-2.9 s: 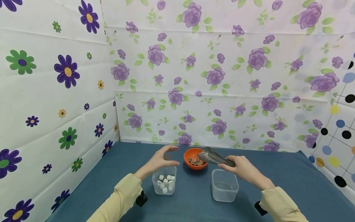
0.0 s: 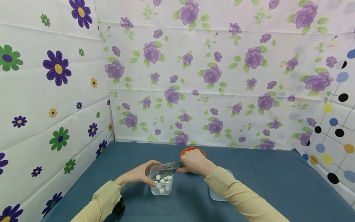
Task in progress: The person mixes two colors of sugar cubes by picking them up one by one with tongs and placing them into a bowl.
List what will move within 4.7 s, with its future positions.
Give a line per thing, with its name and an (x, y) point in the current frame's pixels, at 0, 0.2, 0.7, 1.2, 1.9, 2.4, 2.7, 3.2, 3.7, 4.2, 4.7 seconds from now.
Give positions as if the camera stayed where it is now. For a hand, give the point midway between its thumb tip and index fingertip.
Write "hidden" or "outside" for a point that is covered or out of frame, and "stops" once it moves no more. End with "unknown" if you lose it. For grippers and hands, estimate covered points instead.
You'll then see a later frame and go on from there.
metal tongs: (172, 167) (168, 169) (164, 173) (163, 174) (165, 173) (168, 170) (170, 169) (177, 163) (192, 154) (202, 152) (204, 153)
white sugar cube: (158, 178) (158, 178) hidden hidden (158, 178) (159, 174) (159, 172) (165, 165) (180, 156) (191, 153) (194, 154)
right hand: (180, 169) (176, 170) (171, 171) (170, 171) (173, 172) (177, 170) (179, 170) (184, 166) (197, 158) (208, 156) (211, 156)

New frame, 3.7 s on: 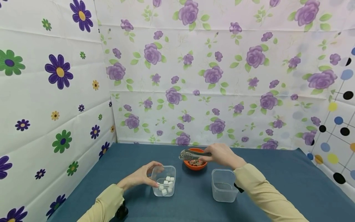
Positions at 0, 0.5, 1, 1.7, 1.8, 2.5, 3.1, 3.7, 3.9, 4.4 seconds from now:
metal tongs: (194, 155) (204, 153) (206, 153) (206, 153) (205, 153) (192, 155) (179, 165) (173, 172) (171, 174) (170, 175)
white sugar cube: (182, 157) (193, 154) (196, 155) (195, 163) stops
right hand: (199, 159) (210, 157) (213, 157) (213, 157) (211, 157) (200, 160) (187, 168) (181, 173) (180, 174) (177, 173)

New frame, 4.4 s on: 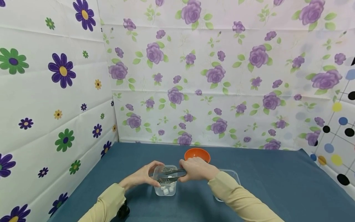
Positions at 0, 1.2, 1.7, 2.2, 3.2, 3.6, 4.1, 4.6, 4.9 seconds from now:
metal tongs: (171, 175) (168, 177) (167, 178) (167, 178) (177, 170) (182, 166) (196, 161) (206, 158) (209, 156)
white sugar cube: (163, 187) (163, 187) hidden hidden (165, 174) (168, 170) (182, 162) (193, 160) (196, 157)
right hand: (179, 173) (175, 176) (174, 177) (174, 176) (185, 170) (191, 168) (203, 163) (212, 161) (214, 159)

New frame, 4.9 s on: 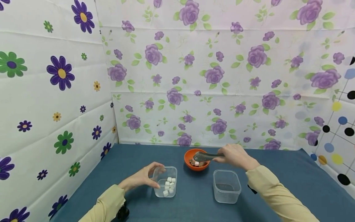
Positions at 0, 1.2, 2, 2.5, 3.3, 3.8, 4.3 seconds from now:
metal tongs: (208, 157) (207, 155) (187, 160) (175, 168) (171, 174) (170, 175) (172, 172)
right hand: (214, 160) (214, 157) (195, 161) (184, 167) (179, 168) (177, 169) (181, 169)

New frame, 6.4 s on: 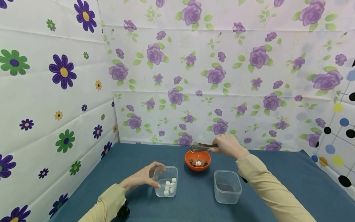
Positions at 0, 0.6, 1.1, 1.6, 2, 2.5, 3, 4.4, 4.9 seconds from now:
metal tongs: (203, 147) (203, 149) (200, 150) (192, 156) (183, 164) (175, 172) (171, 176) stops
white sugar cube: (192, 150) (194, 165) stops
right hand: (209, 150) (208, 151) (205, 152) (200, 157) (191, 164) (183, 170) (178, 172) stops

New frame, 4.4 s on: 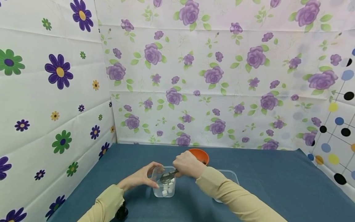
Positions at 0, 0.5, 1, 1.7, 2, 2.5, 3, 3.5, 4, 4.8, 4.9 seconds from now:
metal tongs: (169, 176) (169, 177) (171, 171) (190, 157) (198, 153) (205, 149) (204, 149) (202, 151) (195, 154) (176, 168) (174, 170)
white sugar cube: hidden hidden (164, 178) (178, 162) (186, 158) (195, 154) (189, 162) (189, 162) (189, 162) hidden hidden
right hand: (177, 172) (176, 172) (180, 169) (199, 158) (207, 155) (212, 151) (209, 152) (208, 151) (201, 155) (184, 166) (183, 169)

